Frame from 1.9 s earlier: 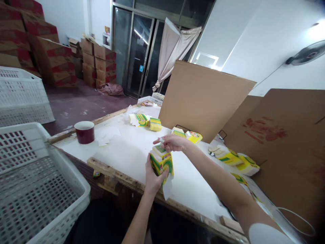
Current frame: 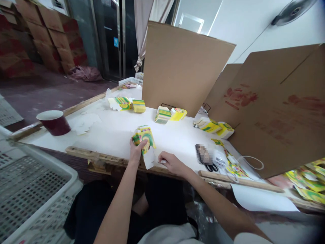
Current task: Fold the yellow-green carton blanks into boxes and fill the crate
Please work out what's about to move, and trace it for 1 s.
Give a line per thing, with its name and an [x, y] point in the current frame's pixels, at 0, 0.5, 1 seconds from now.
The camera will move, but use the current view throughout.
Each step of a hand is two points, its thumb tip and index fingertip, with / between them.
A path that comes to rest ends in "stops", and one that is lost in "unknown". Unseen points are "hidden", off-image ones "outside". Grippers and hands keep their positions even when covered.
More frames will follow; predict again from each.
stack of yellow-green carton blanks: [145, 142] [134, 141] [137, 142]
small white paper scrap: [163, 161] [187, 193] hidden
left hand: [146, 140]/[135, 136] [132, 136]/[136, 135] [137, 139]/[139, 136]
right hand: [165, 163]/[160, 163] [188, 194]/[184, 196] unknown

